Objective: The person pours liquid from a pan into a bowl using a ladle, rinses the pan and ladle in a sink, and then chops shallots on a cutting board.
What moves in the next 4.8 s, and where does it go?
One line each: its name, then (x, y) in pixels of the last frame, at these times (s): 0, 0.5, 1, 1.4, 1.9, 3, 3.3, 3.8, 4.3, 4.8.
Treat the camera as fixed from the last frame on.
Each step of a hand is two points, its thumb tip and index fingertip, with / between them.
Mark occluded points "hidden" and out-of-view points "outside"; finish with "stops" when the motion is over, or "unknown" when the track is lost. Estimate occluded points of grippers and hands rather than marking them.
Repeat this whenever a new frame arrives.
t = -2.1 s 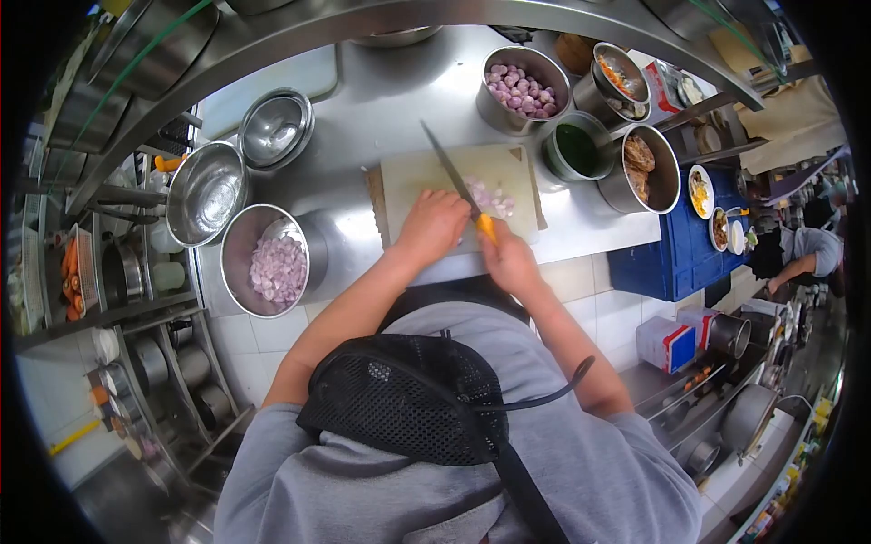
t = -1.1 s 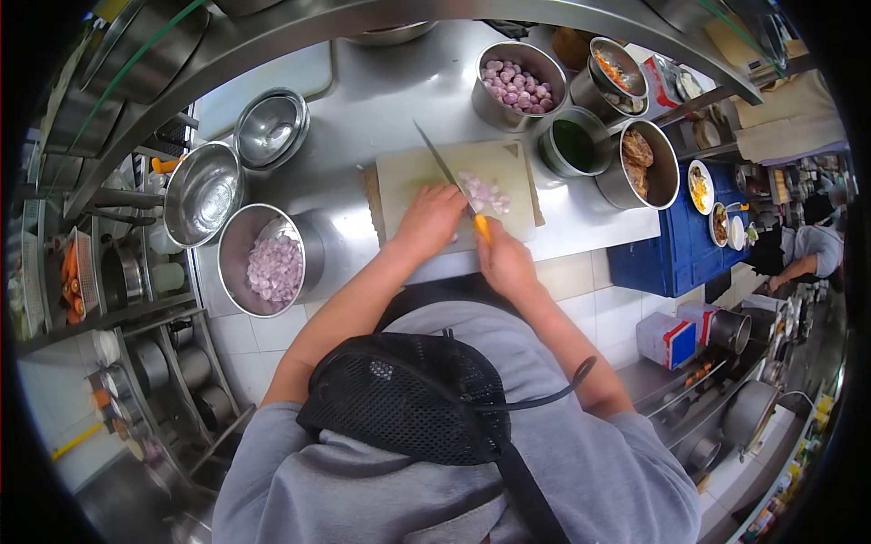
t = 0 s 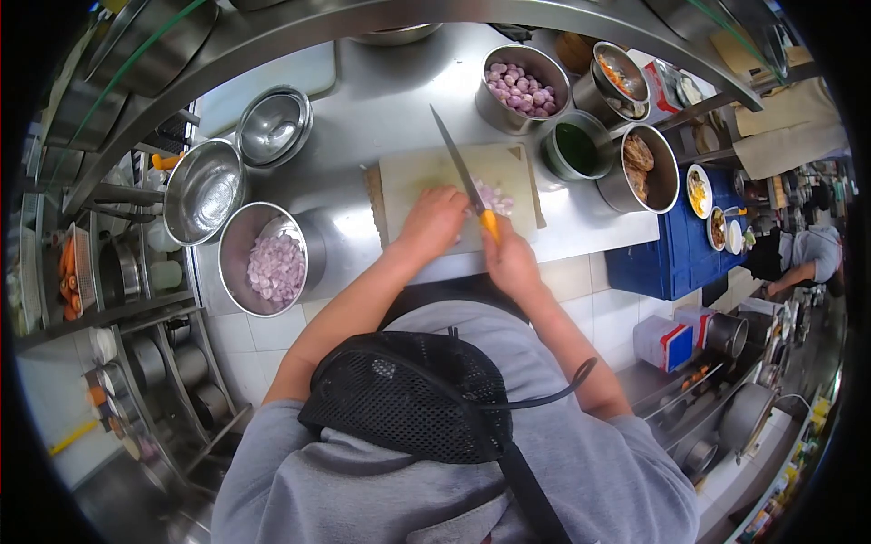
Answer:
knife with orange handle: (465, 175) (456, 182) (450, 180) (454, 183) (452, 187) (447, 183) (460, 180) (450, 185) (447, 186) (443, 187)
left hand: (464, 216)/(466, 210) (459, 215)/(462, 210) (452, 214)/(451, 209) (456, 238)/(455, 232) (452, 215)/(455, 212) stops

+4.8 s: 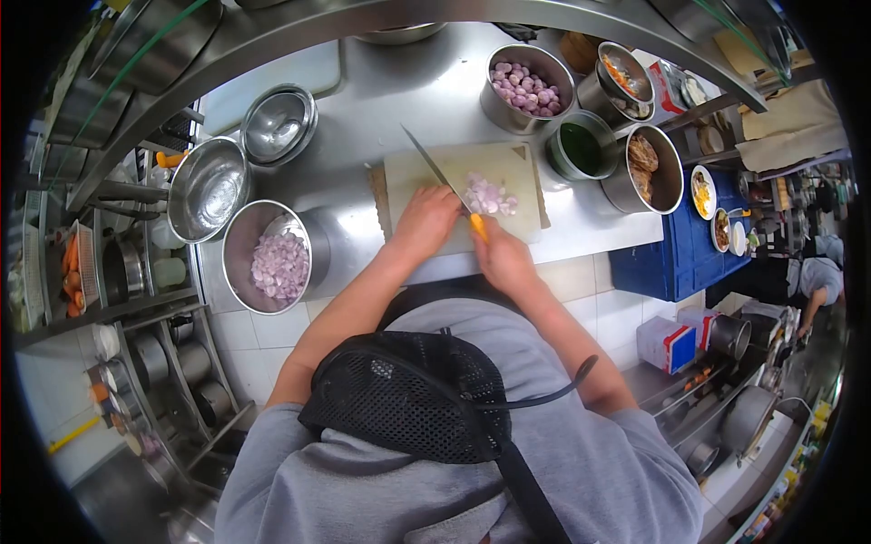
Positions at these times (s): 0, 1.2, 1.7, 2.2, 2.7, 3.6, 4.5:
knife with orange handle: (448, 186) (449, 183) (448, 176) (460, 178) (465, 182) (458, 181) (454, 182)
left hand: (457, 213)/(459, 207) (455, 214)/(457, 208) (422, 214)/(420, 203) (448, 219)/(445, 208) (454, 211)/(458, 205) (462, 217)/(465, 213) (460, 216)/(462, 212)

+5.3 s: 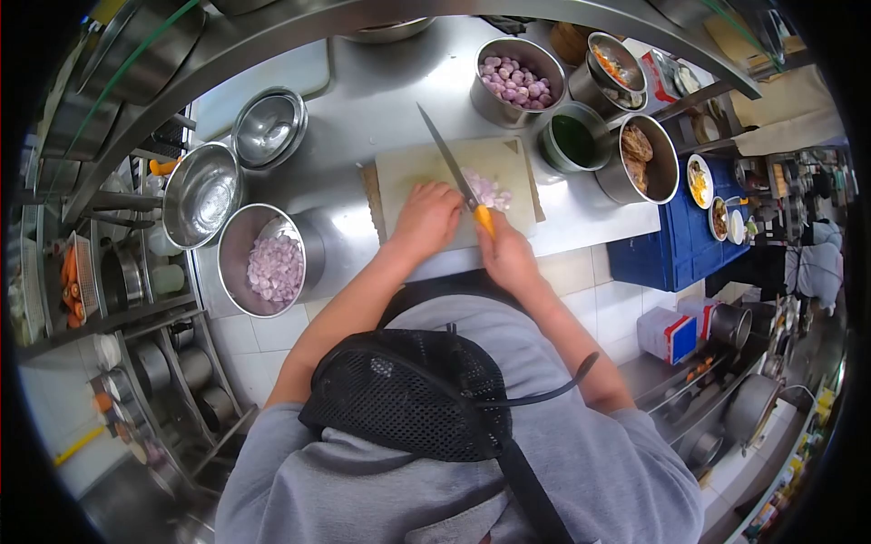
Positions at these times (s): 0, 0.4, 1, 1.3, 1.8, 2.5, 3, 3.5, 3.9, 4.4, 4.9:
knife with orange handle: (457, 174) (448, 175) (433, 186) (448, 183) (437, 184) (432, 181) (431, 182) (445, 180) (437, 185) stops
peeled shallot piece: hidden hidden (429, 211) (448, 213) (454, 212) hidden hidden hidden hidden hidden hidden
left hand: (456, 213)/(457, 208) (452, 212)/(452, 208) (428, 219)/(423, 210) (446, 218)/(444, 213) (445, 215)/(446, 211) (443, 215)/(444, 211) (441, 217)/(443, 213) (449, 214)/(449, 210) (447, 216)/(447, 212) stops
right hand: (479, 229)/(487, 216) (472, 232)/(480, 216) (463, 236)/(470, 221) (474, 236)/(483, 221) (469, 242)/(478, 224) (466, 241)/(473, 221) (464, 241)/(471, 223) (473, 234)/(480, 218) (468, 237)/(476, 218) stops

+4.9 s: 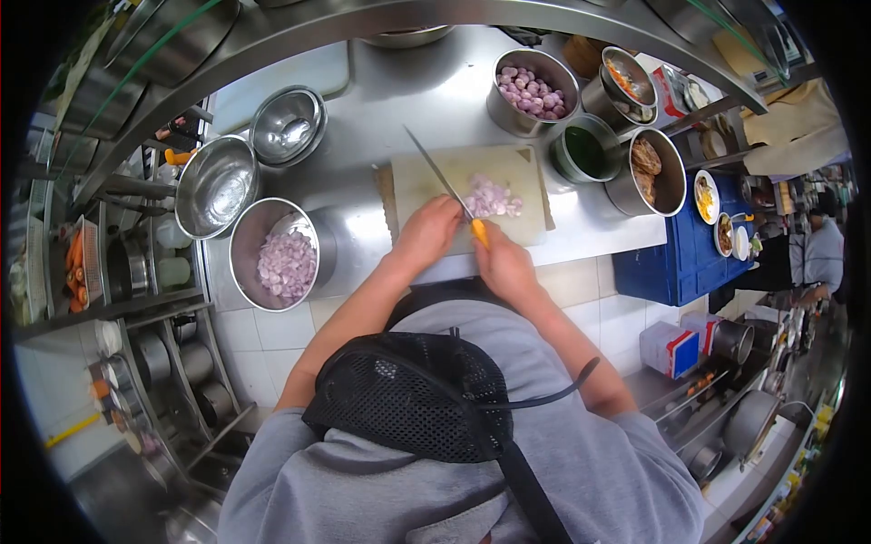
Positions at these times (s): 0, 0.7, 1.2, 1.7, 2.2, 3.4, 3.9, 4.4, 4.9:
knife with orange handle: (448, 186) (454, 190) (453, 190) (451, 192) (444, 191) (490, 182) (480, 192) (453, 213) (495, 173)
left hand: (456, 221)/(458, 217) (459, 222)/(461, 216) (458, 222)/(460, 218) (455, 224)/(459, 218) (449, 226)/(450, 221) (498, 241)/(502, 206) (507, 225)/(516, 201) (420, 209)/(411, 178) (412, 265)/(396, 240)
right hand: (477, 243)/(484, 225) (480, 245)/(488, 229) (477, 248)/(485, 232) (474, 250)/(483, 236) (470, 246)/(478, 231) (522, 240)/(533, 222) (521, 249)/(529, 234) (484, 259)/(488, 256) (516, 229)/(529, 215)

